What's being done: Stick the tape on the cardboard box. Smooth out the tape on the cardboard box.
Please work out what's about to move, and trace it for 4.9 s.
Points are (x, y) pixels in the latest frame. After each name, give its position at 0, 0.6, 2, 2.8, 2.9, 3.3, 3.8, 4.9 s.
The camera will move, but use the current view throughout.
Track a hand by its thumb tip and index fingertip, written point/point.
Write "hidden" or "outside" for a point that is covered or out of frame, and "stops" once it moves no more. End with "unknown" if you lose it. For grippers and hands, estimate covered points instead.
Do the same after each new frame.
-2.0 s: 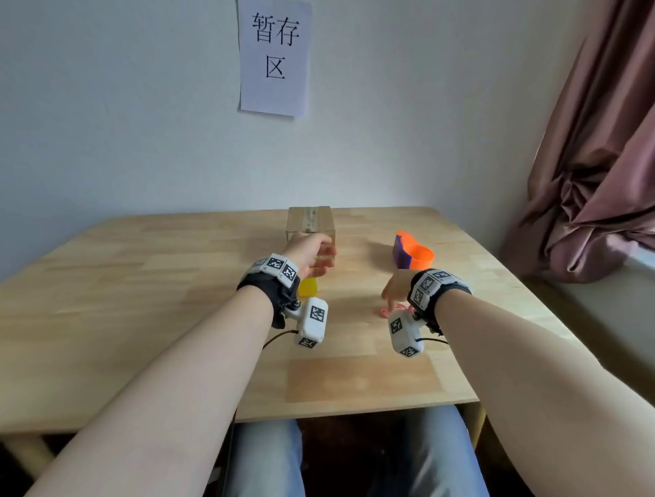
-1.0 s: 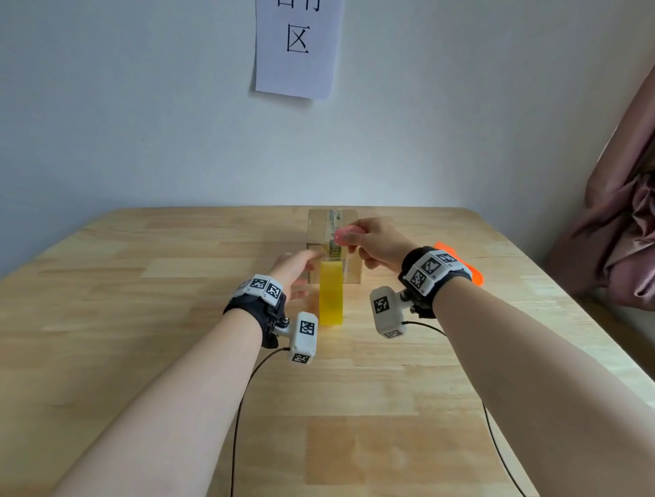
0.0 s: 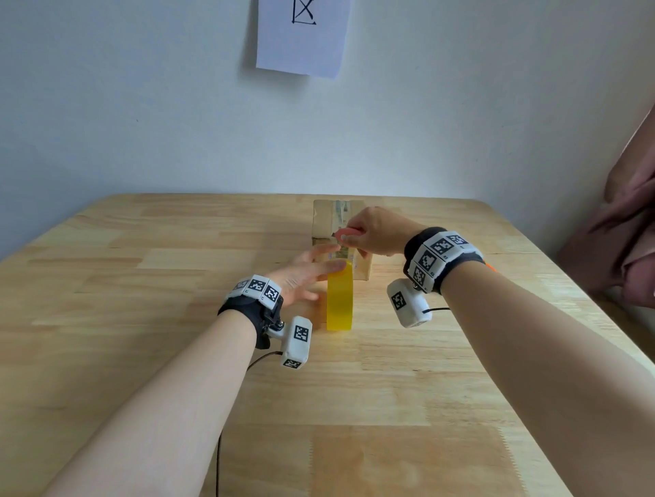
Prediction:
yellow tape roll: (340, 296) (340, 295) (344, 298) (432, 295) (453, 303) (465, 326) (466, 307) (466, 307)
small pink cutter: (346, 235) (343, 248) (402, 304) stops
left hand: (351, 267)/(345, 248) (351, 269)/(341, 247) (350, 267)/(344, 256) (347, 252)/(344, 258) (347, 256)/(343, 260) (347, 261)/(341, 265) (338, 266)/(335, 270) (337, 283)/(337, 286)
right hand: (341, 233)/(354, 248) (338, 250)/(346, 250) (385, 272)/(407, 288) (407, 269)/(434, 276) (423, 278)/(448, 283) (414, 302)/(440, 299) (333, 241)/(335, 235) (334, 272)/(335, 233)

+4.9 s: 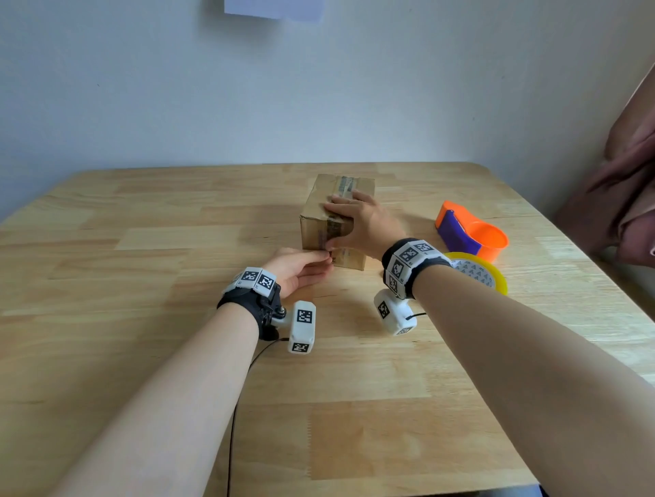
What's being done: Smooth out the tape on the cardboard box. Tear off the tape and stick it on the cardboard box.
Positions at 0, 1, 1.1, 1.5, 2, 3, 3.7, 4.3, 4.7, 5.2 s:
yellow tape roll: (472, 276) (472, 276) (472, 276) (472, 276) (472, 276) (452, 286) (353, 287) (356, 288) (359, 286) (359, 282)
left hand: (330, 255)/(330, 258) (330, 260)/(329, 258) (329, 261)/(328, 257) (328, 258)/(329, 258) (345, 247)/(344, 249) (412, 254)/(408, 262) (348, 268)/(348, 256) (355, 262)/(347, 251) (359, 271)/(351, 258) (364, 253)/(345, 244)
right hand: (326, 244)/(326, 202) (316, 229)/(327, 194) (316, 219)/(326, 195) (331, 246)/(326, 195) (341, 216)/(341, 184) (409, 243)/(415, 243) (355, 235)/(348, 235) (340, 234)/(351, 238) (345, 241)/(352, 233) (363, 225)/(359, 241)

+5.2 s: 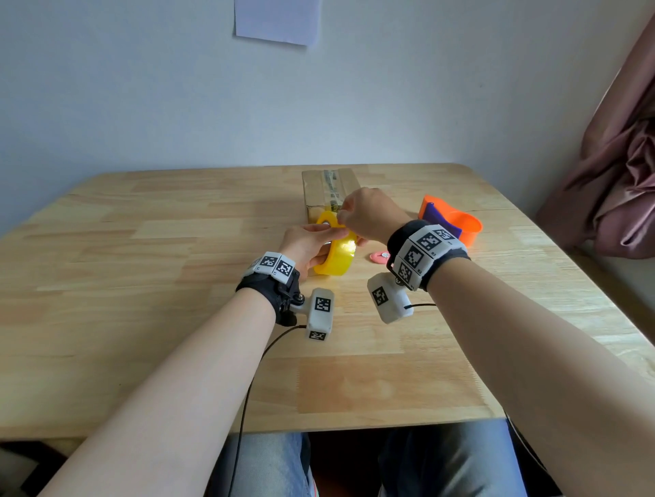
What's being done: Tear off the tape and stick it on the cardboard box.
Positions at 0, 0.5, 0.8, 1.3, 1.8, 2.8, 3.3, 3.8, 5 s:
yellow tape roll: (336, 246) (340, 248) (333, 260) (338, 257) (340, 258) (339, 258) (338, 258) (329, 256) (334, 250)
left hand: (348, 234)/(333, 229) (349, 248)/(343, 237) (331, 273)/(333, 258) (338, 268)/(334, 252) (338, 274)/(341, 258) (352, 248)/(349, 246) (354, 245)/(348, 245) (337, 246)/(334, 250) (339, 234)/(335, 243)
right hand: (346, 210)/(344, 224) (332, 218)/(340, 215) (307, 223)/(326, 230) (327, 218)/(348, 220) (333, 220)/(341, 223) (335, 222)/(341, 226) (330, 219)/(342, 229) (336, 222)/(338, 223) (349, 212)/(349, 220)

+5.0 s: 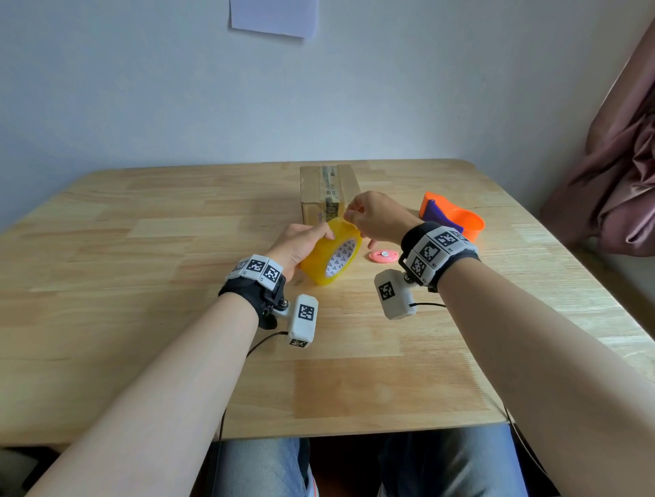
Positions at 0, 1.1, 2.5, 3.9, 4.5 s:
yellow tape roll: (331, 251) (342, 257) (347, 255) stops
left hand: (337, 234)/(333, 242) (355, 226)/(333, 216) (351, 213)/(341, 209) (346, 207)/(348, 214) (342, 210)/(341, 210)
right hand: (348, 211)/(348, 219) (345, 191)/(346, 196) (349, 201)/(348, 206) (352, 212)/(352, 212) (343, 213)/(346, 214)

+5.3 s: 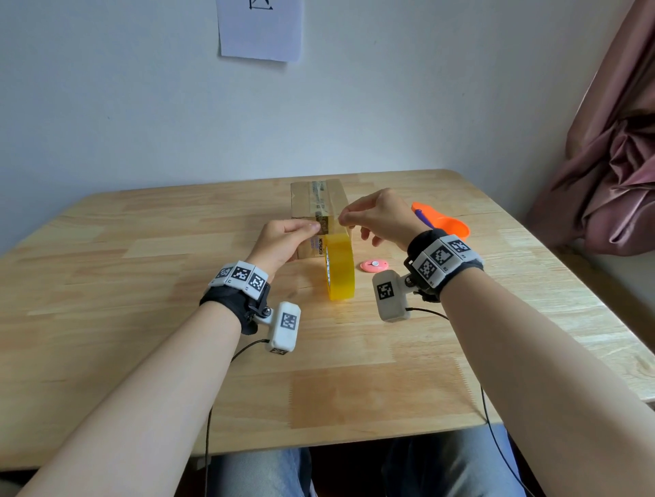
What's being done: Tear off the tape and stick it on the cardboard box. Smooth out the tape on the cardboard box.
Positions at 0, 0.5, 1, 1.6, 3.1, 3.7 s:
yellow tape roll: (339, 266) (336, 267) (336, 265) (339, 267) (407, 266) hidden
left hand: (318, 223)/(319, 223) (330, 224)/(331, 223) (331, 219)/(330, 220) (337, 247)/(331, 236) (284, 213)/(289, 211) (296, 220)/(296, 232)
right hand: (343, 218)/(341, 221) (334, 225)/(334, 221) (335, 222)/(336, 222) (330, 223)/(330, 226) (380, 232)/(380, 230) (356, 232)/(354, 238)

